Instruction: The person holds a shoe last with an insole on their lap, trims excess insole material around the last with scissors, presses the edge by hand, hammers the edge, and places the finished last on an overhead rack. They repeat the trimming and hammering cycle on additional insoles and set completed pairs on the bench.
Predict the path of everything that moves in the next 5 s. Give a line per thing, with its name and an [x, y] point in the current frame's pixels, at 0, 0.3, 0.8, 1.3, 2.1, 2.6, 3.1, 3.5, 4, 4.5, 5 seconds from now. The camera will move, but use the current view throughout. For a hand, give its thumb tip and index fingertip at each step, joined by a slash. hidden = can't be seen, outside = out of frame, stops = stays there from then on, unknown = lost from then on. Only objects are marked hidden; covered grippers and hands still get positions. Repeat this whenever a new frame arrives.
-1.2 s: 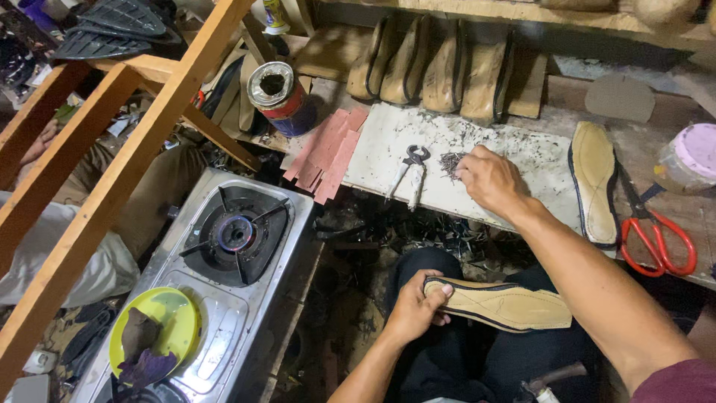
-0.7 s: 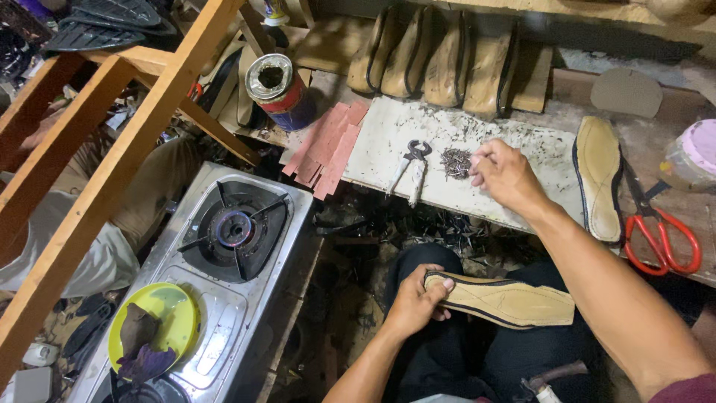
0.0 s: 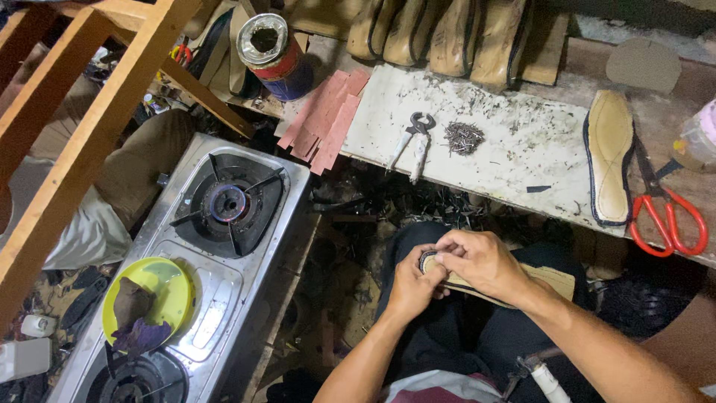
wooden shoe last with tan insole: [517, 284] [519, 281] [516, 280] [516, 281] [523, 279] [499, 282] [503, 280] [508, 279] [500, 280] [497, 285] [525, 320]
hammer with white-wrapped handle: [546, 381] [546, 381] [546, 381] [546, 381] [546, 381] [545, 386] [485, 320] [482, 308] [502, 350] [545, 381] [563, 380]
left hand: [445, 264]/[441, 250] [445, 260]/[441, 249] [445, 261]/[442, 250] [445, 267]/[442, 249] [446, 262]/[443, 247] [448, 259]/[440, 248] [446, 261]/[439, 247] [440, 265]/[440, 249] [447, 260]/[440, 252] [444, 264]/[438, 255] [458, 328]/[450, 309]
right hand: [441, 257]/[441, 249] [429, 257]/[434, 249] [427, 256]/[431, 252] [428, 265]/[430, 260] [430, 252]/[431, 249] [531, 372]/[535, 350] [483, 338]/[489, 314] [480, 326]/[483, 296] [471, 330]/[476, 313] [551, 389]/[555, 358] [558, 330]/[565, 305]

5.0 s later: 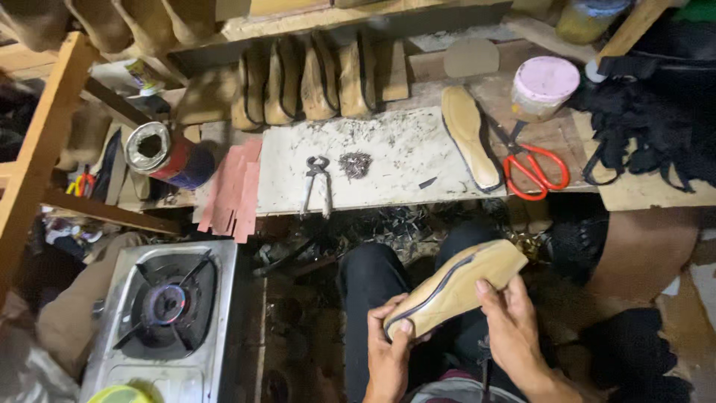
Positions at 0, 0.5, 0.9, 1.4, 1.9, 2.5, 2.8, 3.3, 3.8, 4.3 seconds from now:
wooden shoe last with tan insole: [456, 288] [433, 325] [423, 322] [408, 311] [407, 297] [409, 298] [410, 299] [433, 305] [454, 309] [455, 308]
left hand: [404, 319]/[396, 306] [428, 322]/[419, 284] [412, 298]/[412, 281] [385, 276]/[392, 270] [385, 272]/[393, 264] [388, 270]/[395, 262] [387, 271]/[393, 264] [424, 273]/[423, 264] [460, 275]/[453, 267] [463, 272]/[452, 271]
right hand: [483, 284]/[485, 260] [440, 333]/[441, 289] [429, 310]/[428, 282] [382, 182]/[380, 170] [365, 165]/[367, 162] [369, 156]/[367, 154] [374, 162]/[372, 156] [375, 161]/[371, 156] [368, 160]/[361, 150] [359, 161]/[359, 157]

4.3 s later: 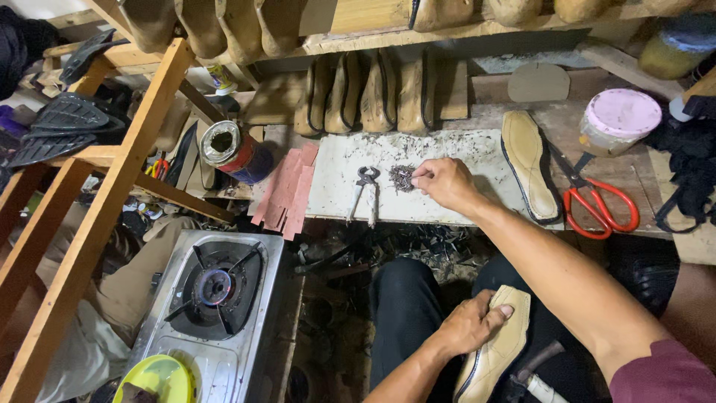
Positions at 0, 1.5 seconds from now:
wooden shoe last with tan insole: [496, 345] [492, 359]
left hand: [509, 309]/[495, 304] [505, 332]/[507, 315]
right hand: [411, 180]/[411, 177] [513, 328]/[513, 325]

